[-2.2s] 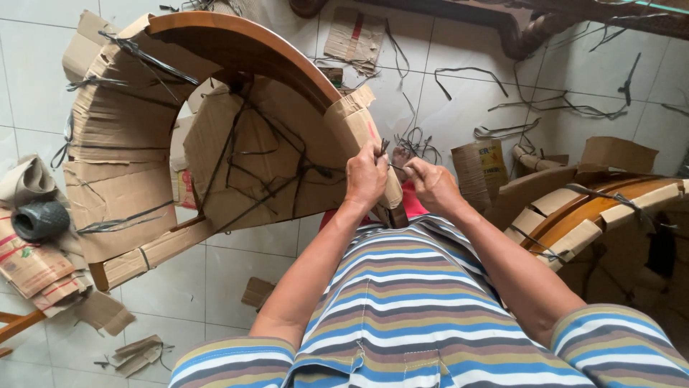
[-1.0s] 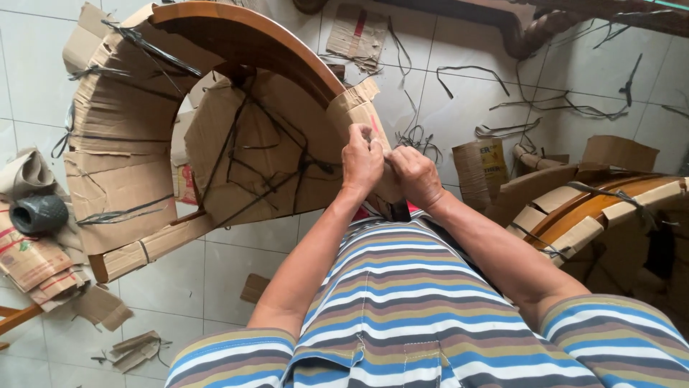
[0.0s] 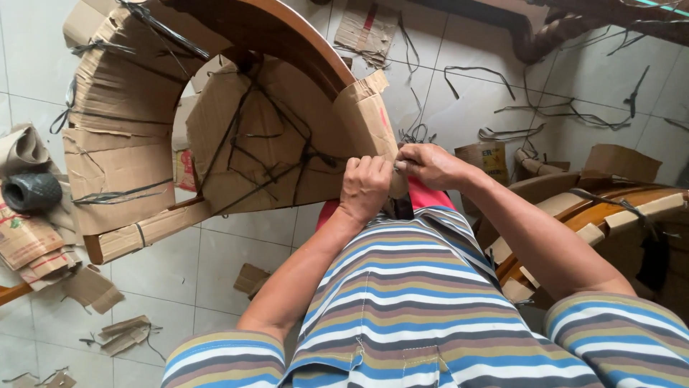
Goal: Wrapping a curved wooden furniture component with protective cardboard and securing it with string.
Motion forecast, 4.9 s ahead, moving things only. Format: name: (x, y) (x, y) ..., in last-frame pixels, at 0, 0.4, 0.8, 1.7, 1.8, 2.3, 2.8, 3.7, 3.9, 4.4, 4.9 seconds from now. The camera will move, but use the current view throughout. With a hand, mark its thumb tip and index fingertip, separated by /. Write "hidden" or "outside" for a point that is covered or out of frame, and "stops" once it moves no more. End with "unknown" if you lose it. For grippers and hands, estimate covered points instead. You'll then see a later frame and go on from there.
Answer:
black plastic string: (395, 165) (394, 162) (393, 157) (382, 159) (381, 157) (379, 160) (393, 147) (398, 148) (394, 150) (396, 149) (387, 141)
left hand: (387, 170)/(383, 175) (390, 163)/(388, 177) (378, 146)/(387, 158) (357, 141)/(361, 156) (354, 137)/(356, 150) (375, 163)/(372, 149) (392, 154)/(392, 159) (399, 150)/(401, 147) (397, 154)/(403, 153) (395, 147)/(397, 155) (393, 151)/(394, 146)
right hand: (398, 164)/(399, 171) (397, 161)/(398, 164) (405, 157)/(404, 154) (409, 127)/(409, 141) (408, 128)/(408, 141) (411, 130)/(409, 142) (412, 130)/(410, 141) (404, 145)/(412, 153) (392, 142)/(400, 146) (403, 150)/(402, 149) (403, 154)/(394, 139)

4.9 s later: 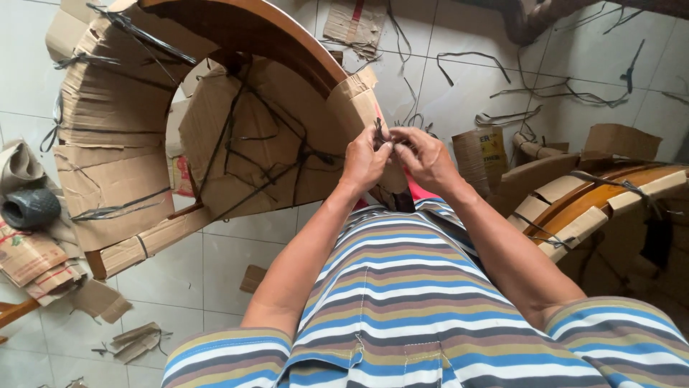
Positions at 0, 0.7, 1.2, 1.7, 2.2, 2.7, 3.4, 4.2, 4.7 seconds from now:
curved wooden chair wrapped in cardboard: (226, 125) (226, 125) (226, 125) (226, 125) (226, 125) (226, 125) (220, 156) (233, 160) (246, 154)
black plastic string: (382, 135) (390, 147) (387, 142) (388, 145) (388, 147) (387, 149) (378, 153) stops
left hand: (388, 145)/(389, 139) (388, 155)/(380, 125) (386, 153)/(383, 122) (382, 150)/(386, 148) (385, 153)/(381, 158) (379, 160)/(376, 154) (328, 219)/(328, 220) (312, 250)/(314, 250) (316, 264)/(318, 264)
right hand: (400, 147)/(389, 132) (397, 143)/(398, 139) (391, 150)/(388, 146) (388, 151)/(385, 154) (390, 150)/(390, 152) (400, 147)/(398, 143) (359, 120)/(377, 109) (353, 124)/(373, 112) (358, 122)/(378, 107)

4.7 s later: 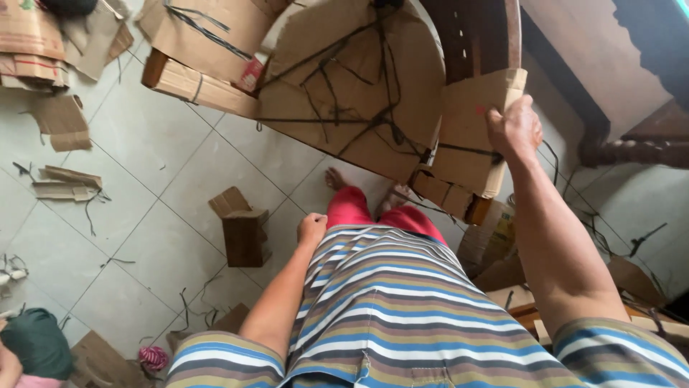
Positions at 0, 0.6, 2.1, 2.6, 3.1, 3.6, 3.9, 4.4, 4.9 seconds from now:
curved wooden chair wrapped in cardboard: (344, 75) (397, 73) (340, 45) (253, 53) stops
red and yellow printed cardboard piece: hidden (232, 57) (232, 57) (232, 57) (232, 57) (244, 64) (219, 54) outside outside
left hand: (326, 216)/(324, 217) (229, 213)/(235, 215) (98, 85)/(103, 87) (39, 26)/(46, 18) (84, 27)/(86, 24) (86, 33)/(89, 26) (116, 34)/(116, 30) (159, 34)/(159, 35) (61, 20)/(62, 16)
right hand: (492, 110)/(516, 109) (506, 117)/(541, 120) (181, 7)/(224, 3) outside (210, 60)/(223, 63) (243, 58)/(258, 49) (221, 38)/(228, 38) outside outside

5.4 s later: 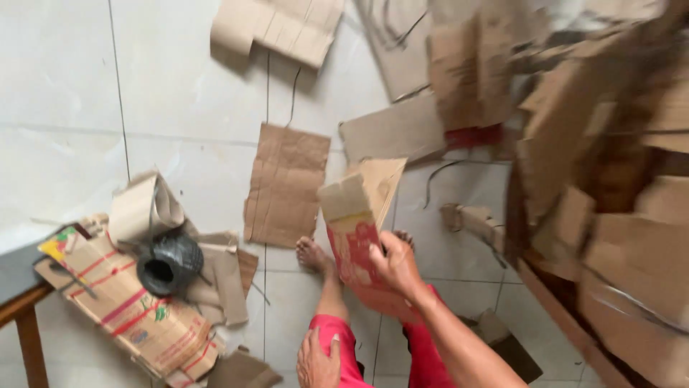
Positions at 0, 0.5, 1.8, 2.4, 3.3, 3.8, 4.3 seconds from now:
curved wooden chair wrapped in cardboard: (608, 194) (608, 194) (608, 194) outside outside outside outside
red and yellow printed cardboard piece: (364, 248) outside outside outside outside outside outside
large creased brown cardboard sheet: (382, 183) hidden outside outside outside hidden hidden
left hand: (336, 339)/(317, 326) outside outside outside outside outside outside
right hand: (374, 246)/(384, 254) outside outside outside outside outside outside

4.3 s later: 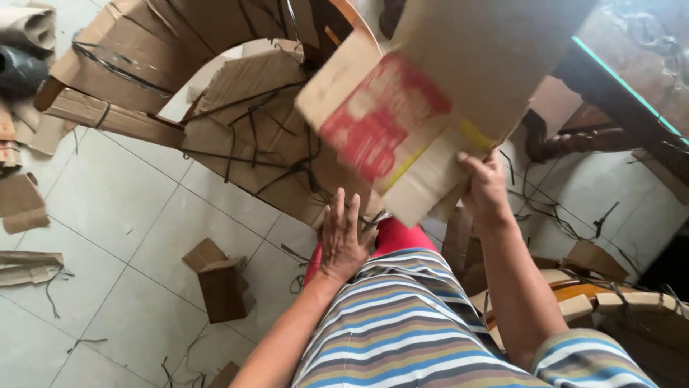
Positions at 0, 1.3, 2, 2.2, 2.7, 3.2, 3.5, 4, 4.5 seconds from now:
curved wooden chair wrapped in cardboard: (242, 97) (271, 71) (258, 82) (258, 82) (257, 72) stops
red and yellow printed cardboard piece: (388, 124) outside outside outside (440, 8) (365, 108) (368, 105) (371, 103) (375, 116)
large creased brown cardboard sheet: (495, 54) (571, 0) stops
left hand: (377, 229)/(357, 196) (400, 169)/(370, 147) (398, 172)/(367, 151) (400, 168)/(368, 148) (334, 110)/(354, 95) (344, 144)/(312, 165) (401, 109)/(367, 100) (401, 133)/(375, 117) (370, 118)/(368, 125)
right hand: (458, 155)/(472, 134) (545, 50)/outside (533, 55)/(543, 25) (555, 17)/(557, 20) (546, 25)/(562, 5) (421, 102)/(418, 99) (404, 103)/(405, 103) (370, 101)/(393, 77) (382, 108)/(393, 91)

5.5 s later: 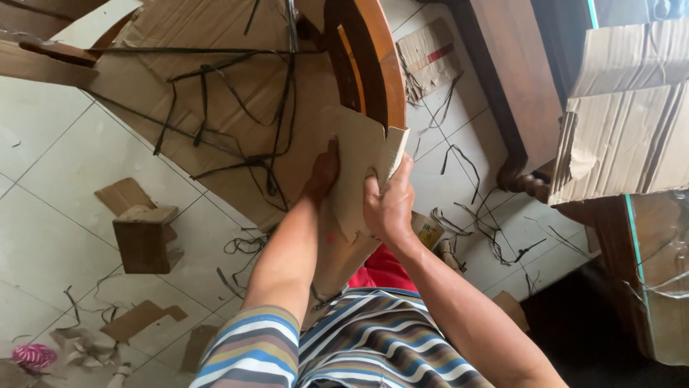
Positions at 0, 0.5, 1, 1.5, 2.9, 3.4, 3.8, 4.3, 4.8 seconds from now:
red and yellow printed cardboard piece: (364, 167) (364, 162) (357, 161) (356, 171) (346, 170) (362, 163) (363, 153) stops
black plastic string: hidden hidden hidden hidden (254, 124) (399, 173) (402, 163) (407, 167) (386, 165)
left hand: (338, 131)/(340, 154) (341, 131)/(338, 139) (364, 203)/(361, 172) (389, 224)/(365, 179) (377, 188)/(356, 172) (382, 202)/(358, 159) (384, 199)/(372, 152) (384, 197)/(370, 165) (385, 198)/(370, 163)
right hand: (369, 172)/(391, 156) (368, 169)/(390, 152) (376, 159)/(385, 149) (369, 160)/(374, 133) (285, 141)/(276, 119) (436, 201)/(432, 212) (462, 191)/(450, 197) (473, 189)/(464, 195) (431, 191)/(448, 168)

